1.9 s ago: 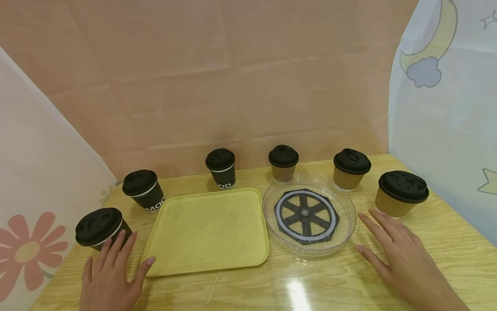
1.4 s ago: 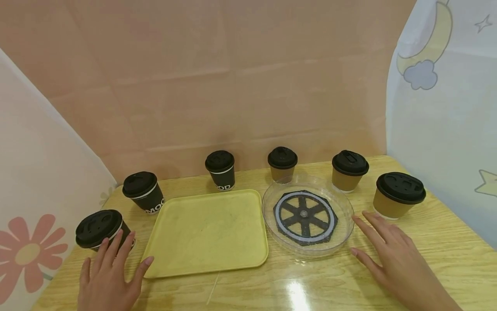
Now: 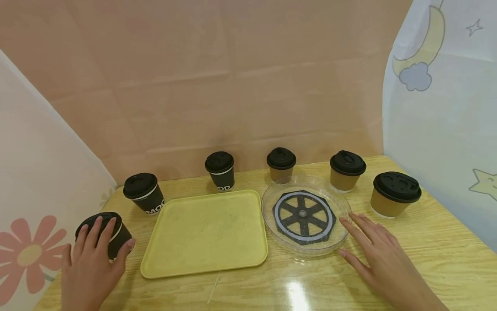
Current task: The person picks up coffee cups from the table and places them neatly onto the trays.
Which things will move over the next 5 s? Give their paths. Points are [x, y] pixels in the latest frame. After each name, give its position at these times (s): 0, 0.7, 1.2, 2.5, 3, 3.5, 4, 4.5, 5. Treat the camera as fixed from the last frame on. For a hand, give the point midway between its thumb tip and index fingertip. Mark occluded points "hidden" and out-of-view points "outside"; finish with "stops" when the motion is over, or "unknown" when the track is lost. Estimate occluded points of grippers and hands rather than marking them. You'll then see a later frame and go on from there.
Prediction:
left hand: [122, 232] [115, 233] [112, 233] [112, 229] stops
right hand: [344, 238] [342, 242] [341, 247] [343, 251] [342, 248] stops

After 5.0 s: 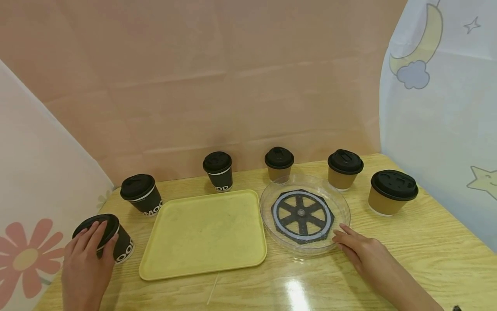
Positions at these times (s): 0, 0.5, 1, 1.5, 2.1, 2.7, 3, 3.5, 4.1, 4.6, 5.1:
black lidded coffee cup: [103, 238] [105, 236] [113, 226] [118, 221] [123, 217] [135, 208] [141, 202] [156, 195] [164, 196] [168, 196] [172, 197]
left hand: [107, 231] [110, 229] [119, 222] [124, 218] [130, 213] [142, 204] [148, 199] [163, 191] [171, 193] [174, 193] [177, 195]

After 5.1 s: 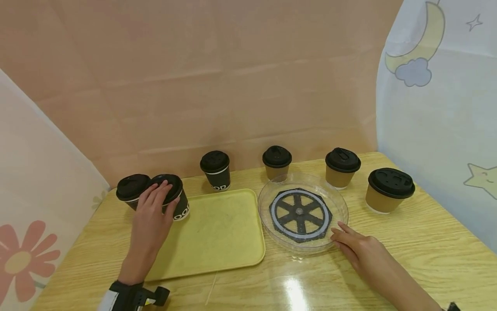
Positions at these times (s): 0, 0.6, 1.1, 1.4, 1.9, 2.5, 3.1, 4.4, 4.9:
left hand: [174, 195] [180, 197] [181, 197] [180, 198] [180, 198] [181, 197] [181, 195] [166, 191] [161, 189]
right hand: [337, 244] [338, 244] [337, 244] [337, 244] [338, 244] [337, 243] [337, 243] [334, 246] [310, 246]

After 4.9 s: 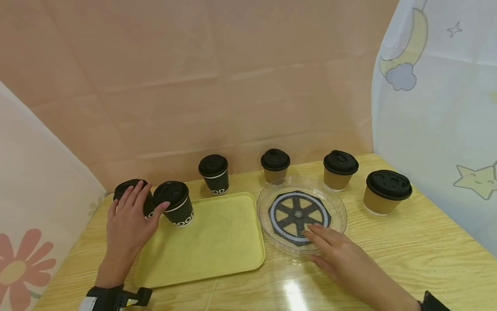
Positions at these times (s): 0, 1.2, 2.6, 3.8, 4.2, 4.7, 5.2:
black lidded coffee cup: [135, 200] [135, 200] [135, 200] [137, 201] [129, 196] [122, 192] [114, 186]
left hand: [159, 195] [144, 191] [140, 195] [138, 194] [130, 190] [121, 185] [110, 179]
right hand: [310, 250] [256, 254] [253, 272] [263, 273] stops

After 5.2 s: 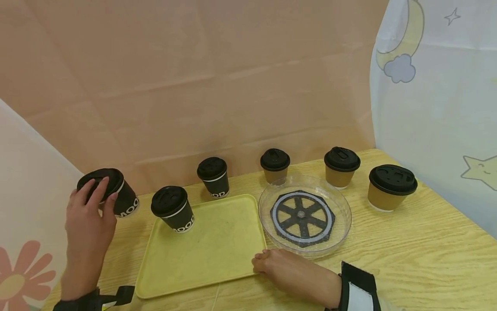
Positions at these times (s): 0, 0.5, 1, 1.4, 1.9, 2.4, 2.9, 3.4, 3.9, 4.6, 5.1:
black lidded coffee cup: [109, 193] [107, 186] [109, 182] [118, 181] [136, 177] [163, 169] [186, 170] [200, 176] [212, 183] [222, 193] [224, 196]
left hand: [106, 187] [106, 183] [108, 182] [117, 181] [137, 176] [165, 169] [190, 170] [203, 175] [216, 181] [228, 191] [232, 195]

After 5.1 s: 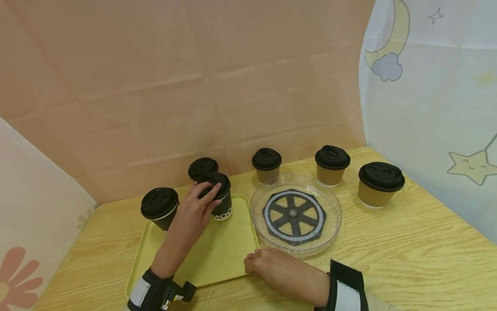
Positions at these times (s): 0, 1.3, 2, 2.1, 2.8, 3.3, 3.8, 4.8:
left hand: [223, 195] [226, 196] [221, 192] [220, 191] [212, 170] [207, 163] stops

